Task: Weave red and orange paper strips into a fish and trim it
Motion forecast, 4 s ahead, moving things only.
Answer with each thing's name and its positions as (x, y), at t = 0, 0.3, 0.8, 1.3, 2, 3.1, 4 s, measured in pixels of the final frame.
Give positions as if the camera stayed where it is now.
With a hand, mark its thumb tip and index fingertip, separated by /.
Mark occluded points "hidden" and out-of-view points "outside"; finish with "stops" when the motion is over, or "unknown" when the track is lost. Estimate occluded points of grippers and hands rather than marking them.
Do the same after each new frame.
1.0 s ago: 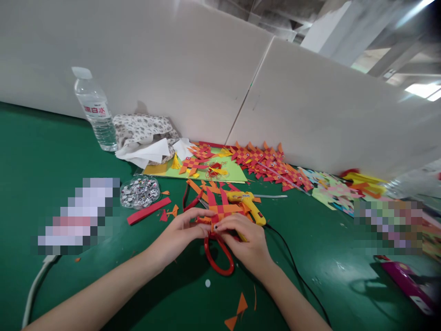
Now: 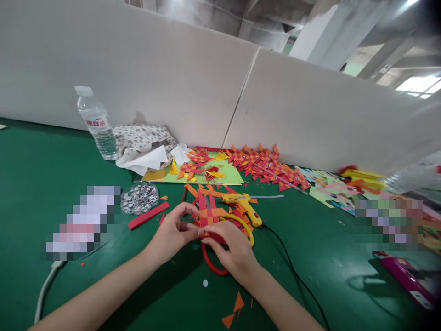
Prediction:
red and orange woven paper fish: (209, 212) (206, 213) (203, 212) (203, 219) (206, 223) (194, 167) (191, 168)
left hand: (206, 230)/(198, 216) (203, 224)/(187, 216) (199, 215)/(189, 207) (200, 216)/(186, 208) (197, 211)/(188, 204) (193, 152)/(201, 150) (224, 176)/(222, 172)
right hand: (208, 239)/(206, 229) (227, 216)/(236, 202) (218, 224)/(224, 208) (218, 226)/(220, 214) (214, 231)/(213, 226) (233, 226)/(227, 237) (238, 170)/(238, 170)

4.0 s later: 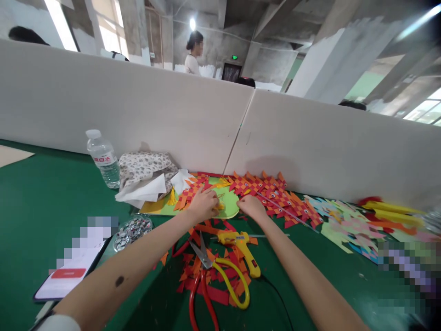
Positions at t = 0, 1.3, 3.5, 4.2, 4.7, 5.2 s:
light green paper sheet: (226, 204) (228, 198) (331, 222) stops
left hand: (219, 212)/(217, 206) (223, 213)/(220, 208) (210, 225)/(206, 218) (187, 202)/(187, 193) (184, 202)/(189, 193) (177, 182)/(180, 177)
right hand: (235, 202)/(236, 201) (235, 198)/(233, 200) (302, 223)/(296, 223) (192, 201)/(191, 203) unknown

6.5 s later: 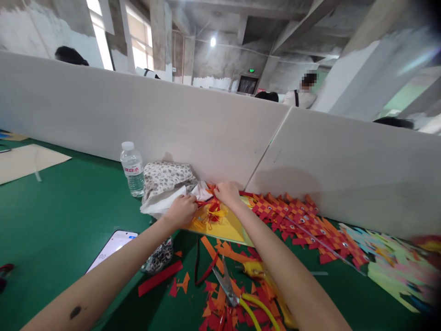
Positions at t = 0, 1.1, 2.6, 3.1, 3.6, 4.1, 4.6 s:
woven paper fish with googly eyes: hidden (188, 194) outside outside outside outside outside
yellow paper sheet: (215, 223) (215, 223) (215, 223) (215, 223) (215, 223) (218, 215) (218, 213)
left hand: (198, 208)/(196, 212) (190, 193)/(184, 195) outside unknown

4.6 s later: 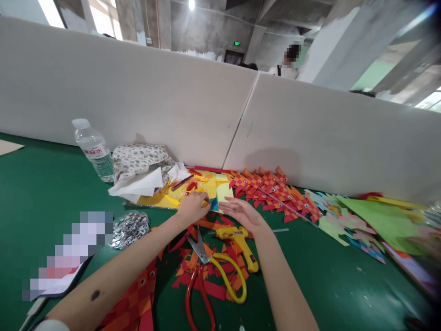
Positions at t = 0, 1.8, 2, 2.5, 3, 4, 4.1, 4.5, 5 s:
left hand: (210, 204)/(207, 202) (206, 207)/(202, 210) (206, 208)/(201, 211) (206, 206)/(205, 208) unknown
right hand: (230, 200)/(226, 198) (209, 194)/(208, 195) (209, 192)/(207, 192) (209, 193)/(208, 194) (206, 205)/(210, 197) (207, 208)/(207, 200) stops

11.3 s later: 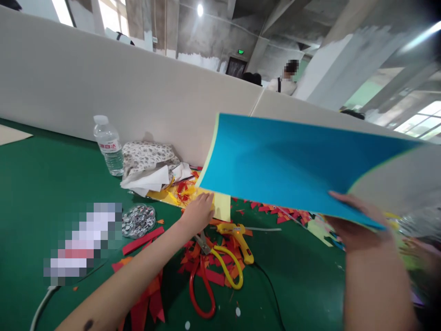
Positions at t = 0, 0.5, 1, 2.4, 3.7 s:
blue paper sheet: (296, 165) (375, 295) stops
light green paper sheets: (212, 147) (351, 206) hidden (315, 261) (315, 261)
left hand: (218, 208)/(217, 198) (129, 288)/(140, 261) (129, 310)/(141, 266) (134, 280)/(128, 278) (130, 297)/(115, 288)
right hand: (334, 197)/(337, 196) (399, 255)/(363, 241) (220, 236)/(217, 234) (168, 271)/(169, 272) (150, 302)/(166, 252)

